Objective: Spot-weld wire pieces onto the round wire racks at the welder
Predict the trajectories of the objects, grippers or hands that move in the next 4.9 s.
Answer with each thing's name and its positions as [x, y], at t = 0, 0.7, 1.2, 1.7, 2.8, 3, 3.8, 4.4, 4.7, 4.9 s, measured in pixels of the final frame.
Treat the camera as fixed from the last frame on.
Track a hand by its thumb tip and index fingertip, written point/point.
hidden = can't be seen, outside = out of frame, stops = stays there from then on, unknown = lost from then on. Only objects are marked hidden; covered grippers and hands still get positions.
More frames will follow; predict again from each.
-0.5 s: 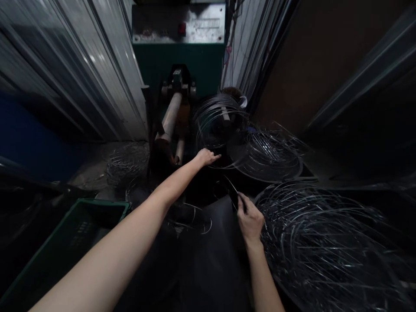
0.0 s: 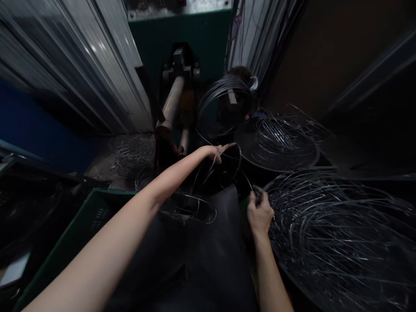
round wire rack: [190, 210] [190, 210] [190, 210] [190, 210] [190, 210] [190, 210] [190, 210] [191, 229] [187, 218] [188, 206]
thin wire ring: [218, 169] [221, 159] [233, 134] [237, 114] [170, 204] [158, 230] [152, 236] [153, 238] [171, 221] [175, 214]
left hand: [218, 162]/[235, 142] [226, 156]/[243, 129] [243, 119]/[240, 108] [223, 101]/[218, 95] [130, 198]/[136, 167] [116, 235]/[130, 218] [132, 263]/[152, 258] [148, 237]/[158, 231] [151, 198]/[156, 196] [163, 193]/[168, 190]
right hand: [253, 192]/[254, 187] [241, 163]/[251, 156] [248, 118]/[249, 124] [255, 112]/[264, 105] unknown

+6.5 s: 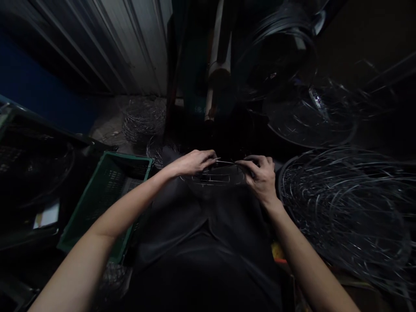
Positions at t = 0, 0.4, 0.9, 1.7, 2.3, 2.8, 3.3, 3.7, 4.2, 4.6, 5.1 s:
round wire rack: [214, 176] [217, 159] [199, 144] [195, 123] [194, 124] [195, 125] [194, 126] [206, 129] [196, 159] [197, 162] [200, 151]
thin wire ring: [217, 170] [219, 154] [204, 140] [203, 125] [202, 126] [202, 126] [200, 127] [211, 127] [204, 161] [207, 162] [207, 151]
left hand: [218, 162]/[216, 165] [213, 148]/[213, 153] [199, 127]/[201, 132] [198, 115]/[199, 121] [197, 117]/[199, 123] [198, 113]/[200, 120] [198, 112]/[200, 119] [196, 116]/[197, 122] [185, 151]/[189, 150] [211, 156]/[211, 157] [201, 143]/[209, 140]
right hand: [241, 165]/[237, 163] [238, 156]/[236, 155] [221, 132]/[221, 132] [218, 121]/[219, 122] [218, 122]/[219, 124] [218, 119]/[219, 121] [217, 117]/[218, 119] [243, 124]/[243, 124] [226, 163]/[227, 164] [218, 162]/[218, 162] [217, 151]/[215, 152]

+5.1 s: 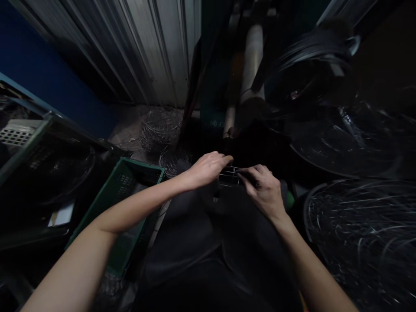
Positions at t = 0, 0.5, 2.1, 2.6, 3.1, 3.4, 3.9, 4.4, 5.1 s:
round wire rack: [228, 178] [228, 153] [232, 151] [234, 157] [237, 164] [229, 156] [227, 150] stops
thin wire ring: [228, 172] [228, 147] [233, 144] [236, 152] [239, 159] [229, 151] [226, 143] stops
left hand: [222, 163]/[230, 160] [221, 141]/[223, 142] [217, 139]/[215, 141] unknown
right hand: [240, 173]/[237, 174] [239, 147]/[240, 148] [256, 145]/[257, 141] unknown

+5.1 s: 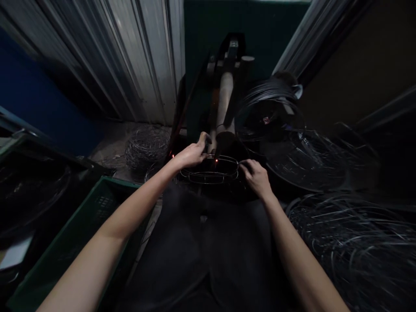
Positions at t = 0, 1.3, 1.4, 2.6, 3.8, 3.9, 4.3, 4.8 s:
round wire rack: [209, 172] [213, 217] [210, 215] [216, 196] [206, 174] [205, 175] [214, 172] [220, 173]
thin wire ring: [209, 165] [215, 214] [212, 213] [216, 192] [206, 167] [205, 168] [215, 166] [221, 166]
left hand: [206, 155]/[205, 138] [216, 213]/[217, 210] [210, 204]/[207, 199] [211, 194]/[216, 181] [211, 162]/[209, 143] [211, 162]/[209, 143] [207, 157]/[203, 144] [234, 185]/[234, 181]
right hand: [242, 165]/[241, 167] [222, 195]/[210, 192] [220, 197]/[211, 196] [224, 195]/[224, 194] [223, 160]/[225, 162] [220, 160]/[224, 162] [253, 164]/[251, 163] [247, 169]/[244, 170]

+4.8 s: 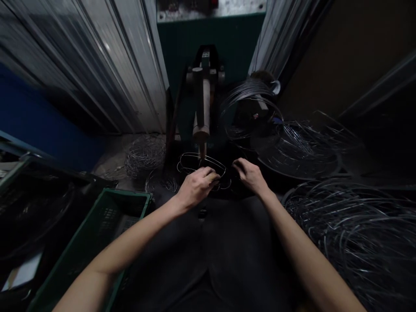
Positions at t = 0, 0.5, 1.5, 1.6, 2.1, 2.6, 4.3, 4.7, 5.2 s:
round wire rack: [204, 172] [206, 177] [214, 204] [216, 205] [214, 207] [207, 188] [196, 176] [202, 172] [200, 175]
thin wire ring: [204, 166] [207, 172] [214, 198] [216, 199] [214, 201] [206, 182] [195, 171] [201, 165] [199, 170]
left hand: [217, 181]/[219, 178] [219, 178]/[217, 179] [198, 204]/[196, 197] [201, 207]/[197, 199] [199, 203]/[200, 197] [197, 187]/[200, 182] unknown
right hand: [232, 166]/[230, 167] [228, 181]/[226, 179] [235, 206]/[233, 203] [236, 207]/[235, 204] [237, 205]/[238, 208] [225, 187]/[223, 177] [209, 159]/[213, 162] [230, 163]/[228, 165] [215, 167]/[211, 166]

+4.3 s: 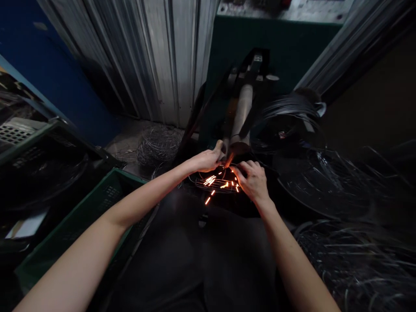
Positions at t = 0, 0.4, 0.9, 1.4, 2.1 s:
thin wire ring: [214, 174] [221, 170] [219, 174] [217, 171] [220, 172]
right hand: [233, 166]/[236, 170] [254, 176]/[250, 177] [238, 176]/[233, 174] [231, 168]/[233, 172] [251, 169]/[251, 166]

